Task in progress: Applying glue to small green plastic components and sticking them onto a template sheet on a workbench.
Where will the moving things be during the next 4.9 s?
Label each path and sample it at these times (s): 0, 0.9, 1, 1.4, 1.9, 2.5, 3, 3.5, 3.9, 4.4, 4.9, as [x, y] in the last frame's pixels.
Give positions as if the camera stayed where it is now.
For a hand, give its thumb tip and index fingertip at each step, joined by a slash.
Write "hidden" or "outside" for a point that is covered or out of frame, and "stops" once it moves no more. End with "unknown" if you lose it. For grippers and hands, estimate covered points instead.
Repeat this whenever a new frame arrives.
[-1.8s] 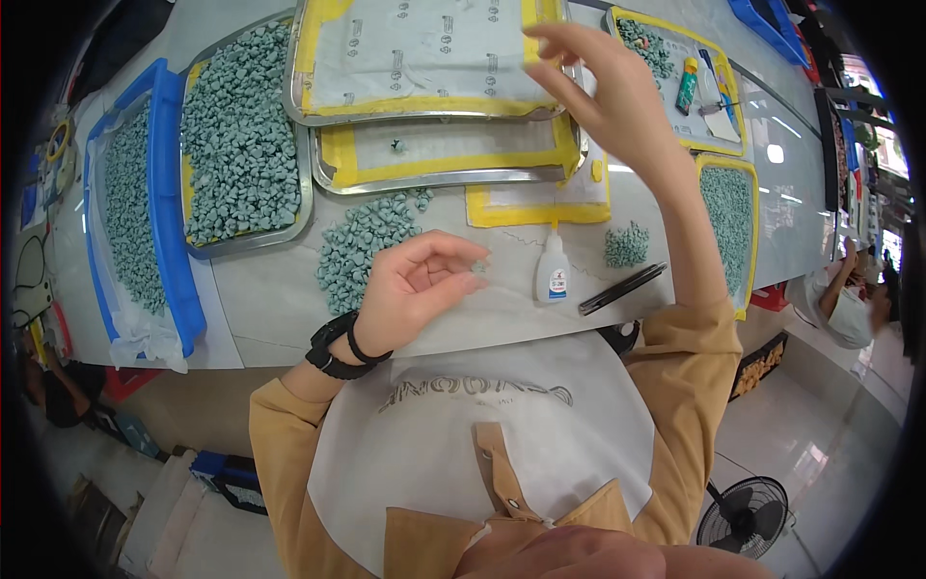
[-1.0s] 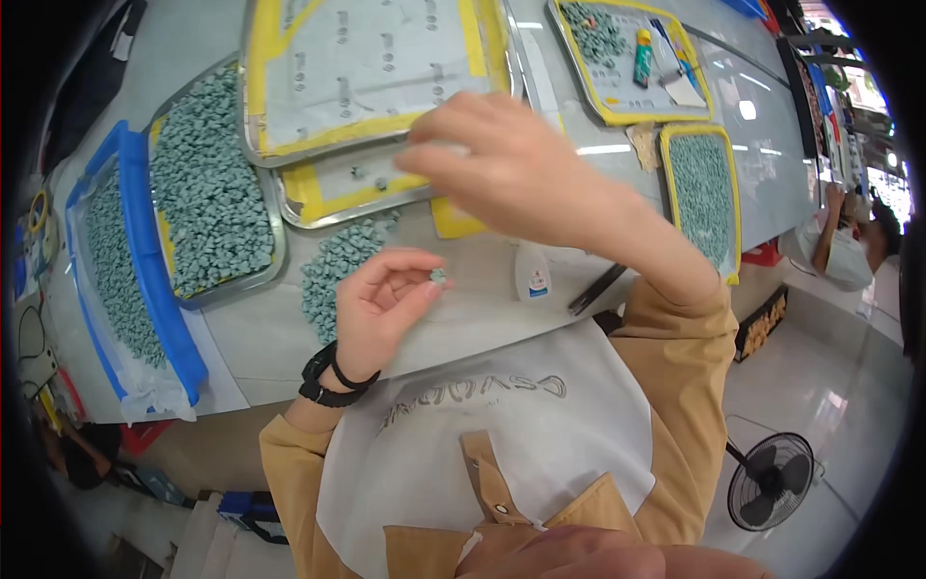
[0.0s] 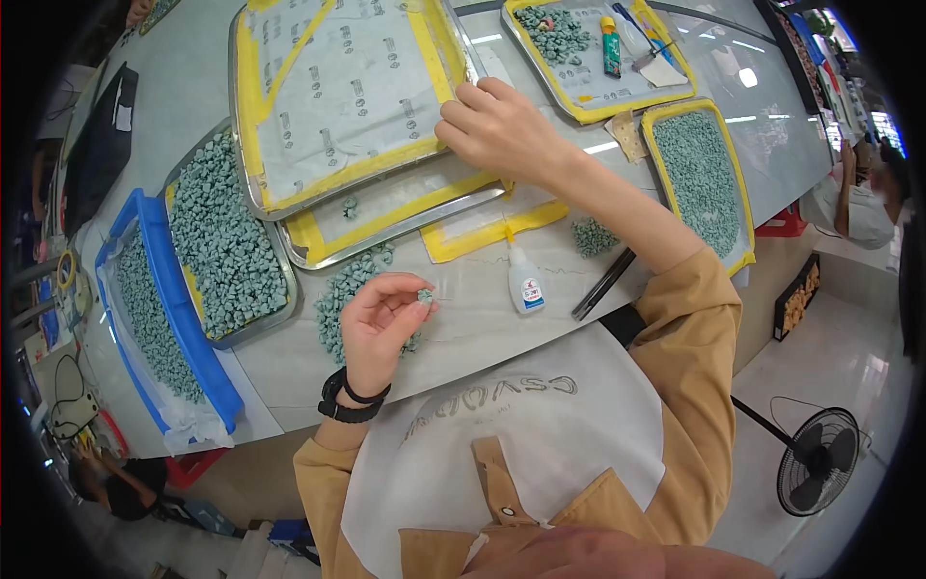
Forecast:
metal tray with yellow-taped printed sheet: [352, 90] [563, 51] [553, 63] stops
small green plastic flower component: [425, 295] [430, 290] [423, 291] [430, 293] [466, 330] [458, 317] [435, 304] [433, 302] [429, 300] [431, 293] hidden
left hand: [420, 307]/[419, 285] [425, 303]/[424, 278] [418, 306]/[417, 281] [421, 306]/[421, 283] [453, 335]/[464, 294] [453, 336]/[456, 299] [431, 322]/[424, 294] [427, 319]/[424, 300] [424, 315]/[420, 294] [421, 307]/[420, 287] [410, 288]/[410, 256]
right hand: [462, 135]/[462, 132] [647, 143]/[647, 128] [629, 157]/[630, 145] [594, 224]/[594, 216] [510, 298]/[504, 291] [465, 295]/[457, 282] [449, 311]/[456, 301] [441, 307]/[446, 297] [453, 299]/[439, 290] [456, 295]/[438, 285] [527, 292]/[514, 236]

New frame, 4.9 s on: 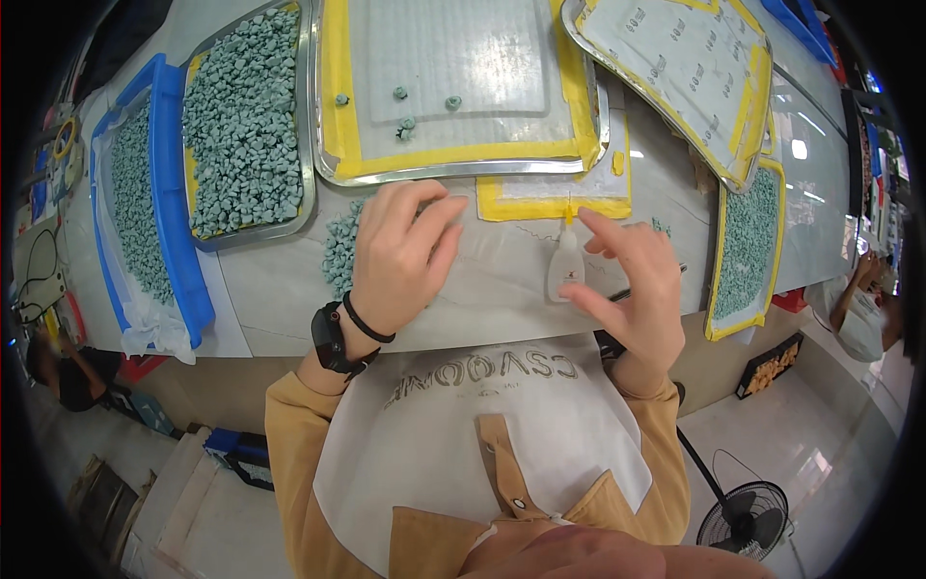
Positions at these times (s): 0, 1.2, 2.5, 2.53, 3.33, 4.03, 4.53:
white glue bottle with yellow nozzle: [566, 266] [577, 308] [578, 321] [573, 322] [550, 271] stops
left hand: [448, 238]/[464, 205] [467, 263]/[482, 233] [466, 263]/[480, 236] [462, 264]/[475, 236] [457, 269]/[472, 237] [477, 279]/[493, 246] [474, 273]/[491, 247]
right hand: [575, 285]/[587, 224] [552, 309]/[520, 270] [537, 322]/[526, 273] [537, 303]/[532, 263] [665, 223]/[670, 220] [535, 277]/[537, 269] [510, 266]/[506, 260]

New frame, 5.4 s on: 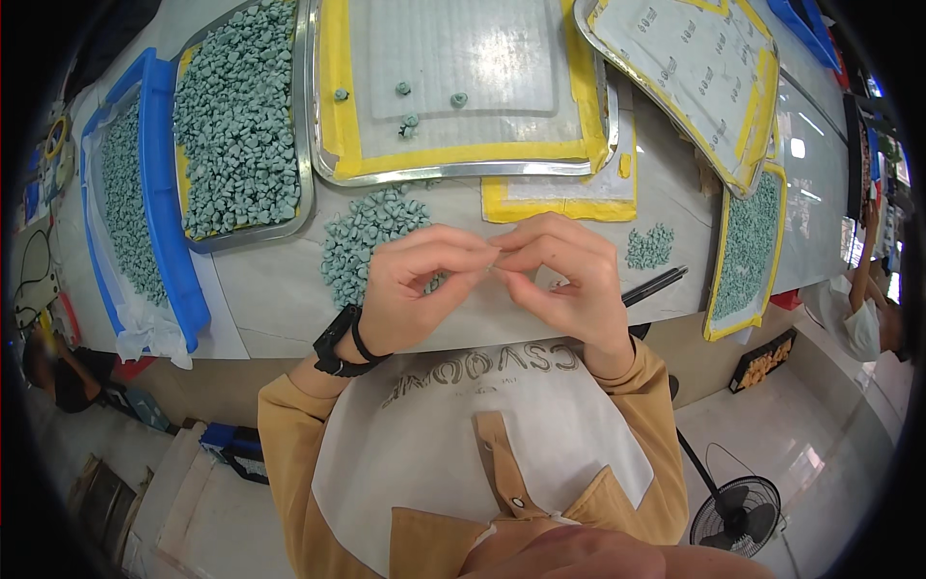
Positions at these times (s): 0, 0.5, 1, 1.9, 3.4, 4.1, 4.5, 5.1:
white glue bottle with yellow nozzle: [555, 276] [555, 276] [555, 276] [555, 276] hidden [606, 310] [577, 319] [573, 313]
small green plastic flower component: [493, 262] [502, 194] [509, 125] stops
small green plastic flower component: hidden hidden hidden hidden [495, 267] [478, 254] stops
left hand: [468, 271]/[488, 258] [433, 222]/[446, 191] [397, 263]/[354, 195] [437, 302]/[391, 194] [477, 290]/[500, 249] [464, 267]/[481, 233] stops
right hand: [513, 274]/[510, 264] [582, 266]/[590, 239] [456, 265]/[445, 222] [436, 265]/[419, 198] [503, 273]/[509, 262] [530, 336]/[571, 262] [557, 333]/[526, 281] [549, 309]/[524, 277]

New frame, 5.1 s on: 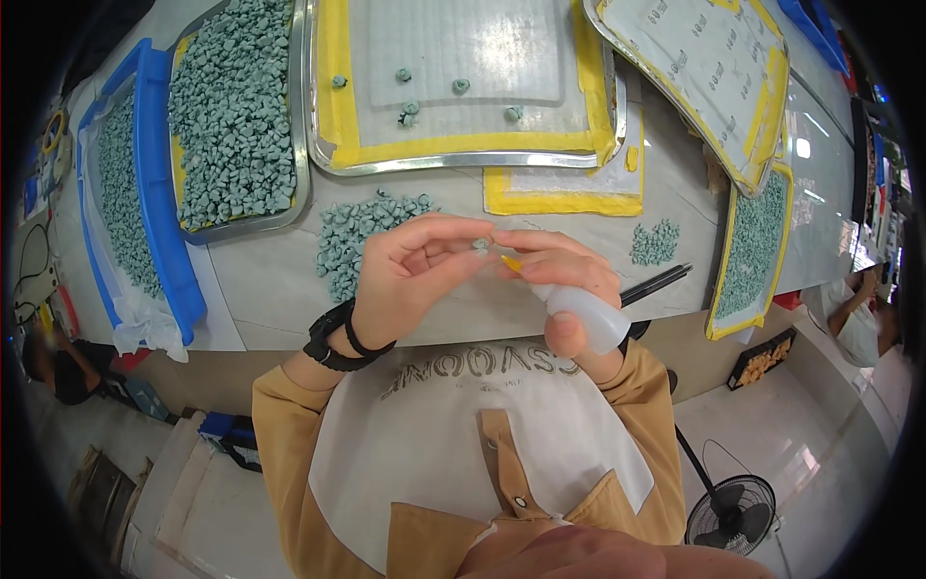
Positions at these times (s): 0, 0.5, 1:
white glue bottle with yellow nozzle: [577, 311] [587, 314] [546, 263]
right hand: [553, 307]/[527, 272] [560, 310]/[538, 271] [640, 252]/[648, 235]

